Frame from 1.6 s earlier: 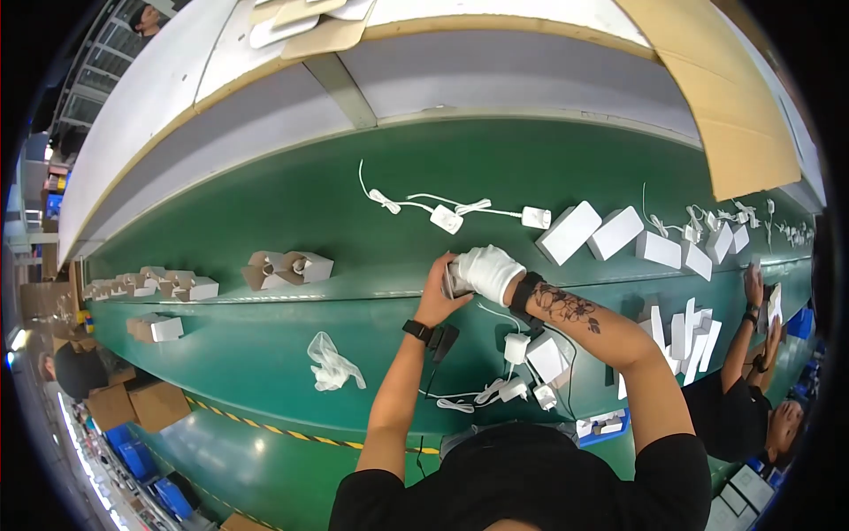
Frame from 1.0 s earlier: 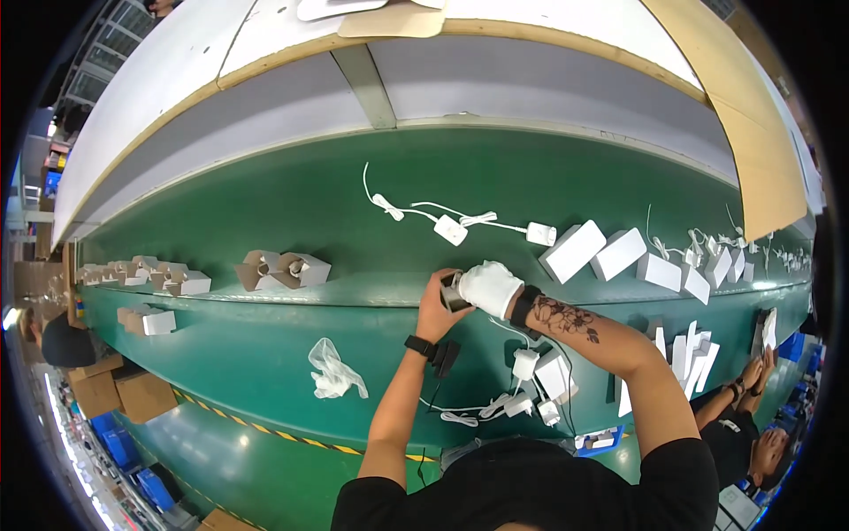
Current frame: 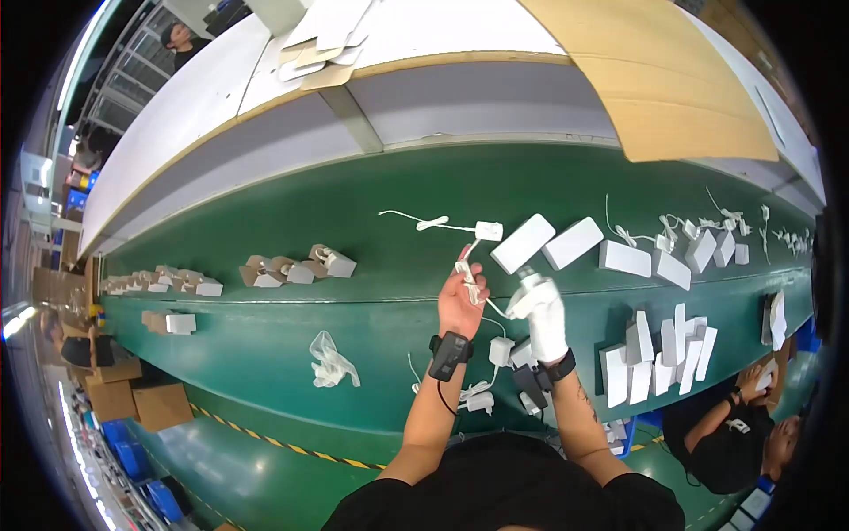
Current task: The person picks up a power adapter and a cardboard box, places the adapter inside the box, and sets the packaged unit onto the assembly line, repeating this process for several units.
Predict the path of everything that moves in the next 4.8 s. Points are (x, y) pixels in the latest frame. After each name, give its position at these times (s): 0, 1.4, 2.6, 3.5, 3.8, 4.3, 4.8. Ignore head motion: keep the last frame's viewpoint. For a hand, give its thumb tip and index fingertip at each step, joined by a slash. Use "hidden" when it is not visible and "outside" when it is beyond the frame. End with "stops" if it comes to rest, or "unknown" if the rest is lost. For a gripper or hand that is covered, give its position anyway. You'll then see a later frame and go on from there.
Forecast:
small white cardboard box: (523, 243) (526, 323) (399, 266) stops
small white cardboard box: (572, 243) (572, 243) (572, 243) (572, 243) (572, 243) (580, 292) (585, 309)
white power adapter with cable: (533, 284) (553, 329) (397, 261) stops
white power adapter with cable: (488, 231) (488, 231) (567, 286) (598, 303) (612, 294) (636, 313) (583, 309)
left hand: (450, 269)/(474, 256) (524, 351)/(535, 300) (521, 303)/(539, 297) (595, 279)/(606, 275) (586, 257)/(579, 247) (575, 324)/(581, 278) (577, 333)/(578, 288)
right hand: (515, 310)/(520, 291) (556, 339)/(557, 330) (554, 311)/(558, 302) (599, 297)/(598, 295) (608, 303)/(606, 288) (644, 325)/(627, 317) (585, 321)/(584, 313)

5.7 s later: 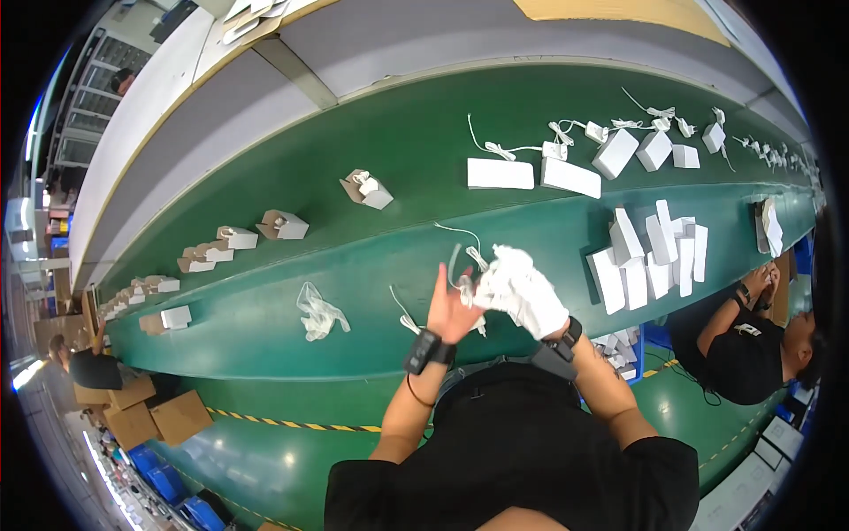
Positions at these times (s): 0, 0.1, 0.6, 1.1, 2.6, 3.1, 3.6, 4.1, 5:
small white cardboard box: (500, 174) (500, 174) (500, 174) (512, 203) (425, 159) stops
small white cardboard box: (570, 178) (570, 178) (570, 178) (570, 178) (570, 178) (570, 178) (551, 193) (578, 226) (501, 152)
white power adapter with cable: (496, 276) (494, 303) (534, 250) (590, 217) (429, 156) stops
white power adapter with cable: (554, 151) (554, 151) (554, 151) (554, 151) (573, 131) (602, 205) (646, 222) (629, 230) (502, 151)
left hand: (454, 267)/(484, 266) (438, 253)/(466, 242) (515, 217)/(511, 185) (514, 231)/(514, 194) (497, 204)/(517, 210) (575, 202)/(587, 189) (547, 206)/(545, 165) (576, 245)/(593, 205) (522, 169)/(493, 136)
right hand: (511, 274)/(497, 261) (506, 294)/(493, 279) (534, 262)/(531, 246) (611, 219)/(590, 218) (568, 139)/(571, 133) (605, 239)/(605, 219) (657, 223)/(634, 219) (641, 231)/(619, 235) (592, 157)/(599, 148)

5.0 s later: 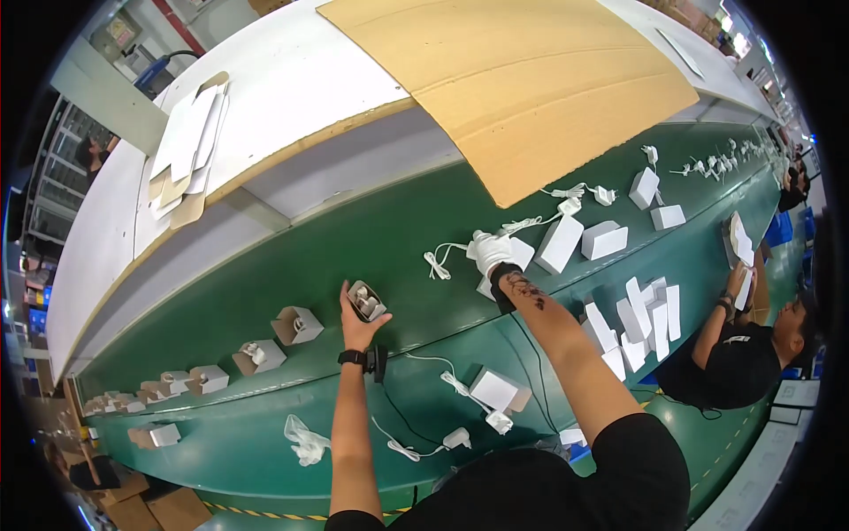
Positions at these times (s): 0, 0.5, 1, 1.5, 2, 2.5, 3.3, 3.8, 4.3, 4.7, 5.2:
small white cardboard box: (366, 301) (334, 322) stops
small white cardboard box: (513, 262) (513, 262) (513, 262) (475, 271) (509, 350) (513, 367) (396, 298) stops
small white cardboard box: (497, 390) (497, 390) (497, 390) (497, 390) (497, 390) (497, 390) (497, 390) (497, 390) (497, 390) (497, 390) (542, 340)
white power adapter with cable: (366, 301) (331, 317) stops
white power adapter with cable: (479, 247) (489, 366) (490, 366) (551, 314) (548, 353) (544, 369) (401, 296) stops
white power adapter with cable: (499, 421) (499, 421) (499, 421) (499, 421) (499, 421) (499, 421) (499, 421) (553, 394) (580, 380) (580, 345) (626, 345)
left hand: (393, 313)/(356, 284) (444, 340)/(482, 343) (436, 339)/(473, 322) (471, 292)/(443, 266) (500, 377)/(503, 332) (510, 396)/(509, 346) (419, 307)/(381, 290) (499, 396)/(503, 405) (507, 351)/(522, 345) (557, 347)/(548, 336) (529, 347)/(530, 325)
right hand: (483, 254)/(489, 240) (474, 352)/(481, 329) (480, 381)/(472, 359) (552, 315)/(512, 326) (552, 339)/(513, 365) (547, 357)/(530, 356) (537, 408)/(537, 385) (546, 402)/(550, 381) (579, 401)/(582, 382) (579, 373)/(575, 355) (625, 348)/(608, 355)

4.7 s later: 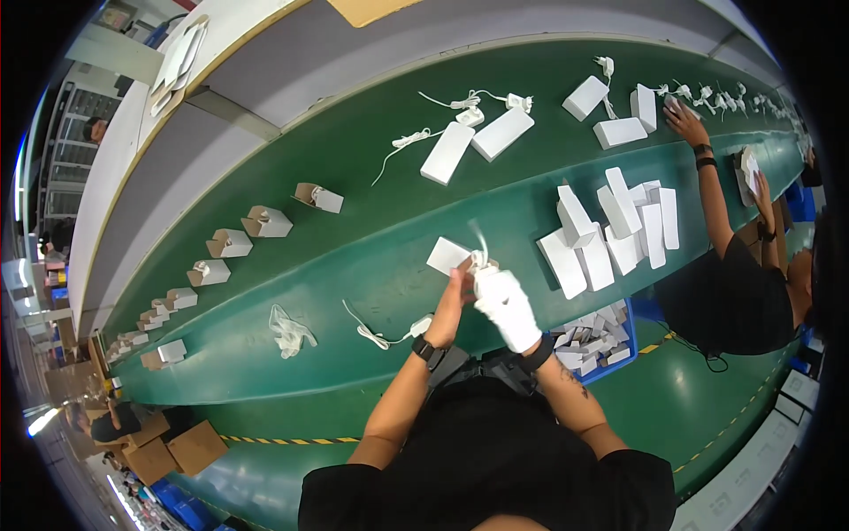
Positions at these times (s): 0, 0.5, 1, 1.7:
small white cardboard box: (450, 258) (472, 256) (467, 264) (462, 239)
white power adapter with cable: (486, 276) (531, 295) (496, 262) (469, 233)
left hand: (461, 271)/(470, 254) (458, 260)/(462, 237) (472, 275)/(470, 247) (475, 253)/(459, 222)
right hand: (473, 308)/(480, 286) (538, 299)/(522, 298) (502, 274)/(499, 261) (484, 250)/(470, 243)

